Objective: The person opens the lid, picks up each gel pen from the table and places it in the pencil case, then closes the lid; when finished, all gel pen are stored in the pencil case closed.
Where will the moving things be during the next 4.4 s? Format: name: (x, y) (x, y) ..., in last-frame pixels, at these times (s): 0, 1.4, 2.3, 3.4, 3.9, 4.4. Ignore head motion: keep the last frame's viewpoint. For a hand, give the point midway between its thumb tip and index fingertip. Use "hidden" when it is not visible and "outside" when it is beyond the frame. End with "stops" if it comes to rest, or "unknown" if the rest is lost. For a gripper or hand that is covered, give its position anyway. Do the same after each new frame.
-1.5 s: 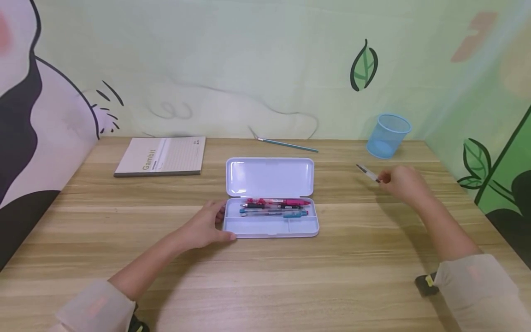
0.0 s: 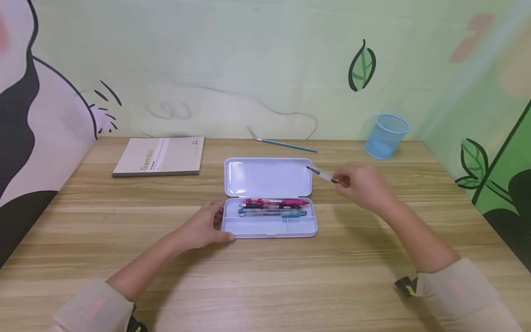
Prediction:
black and white gel pen: (329, 177) (276, 192) (267, 208) stops
right hand: (328, 182) (280, 194) (269, 203) (269, 202) (277, 177) (273, 159)

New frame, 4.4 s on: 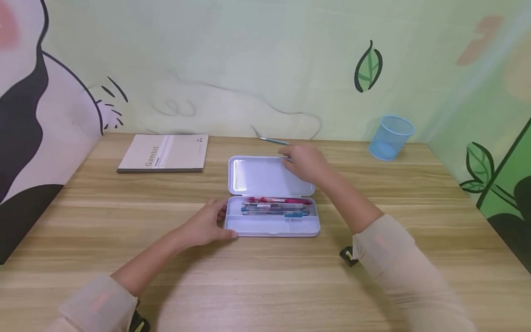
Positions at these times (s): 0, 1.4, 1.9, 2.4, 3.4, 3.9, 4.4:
right hand: (277, 158) (276, 183) (276, 207) (276, 215) (278, 223) (277, 223) unknown

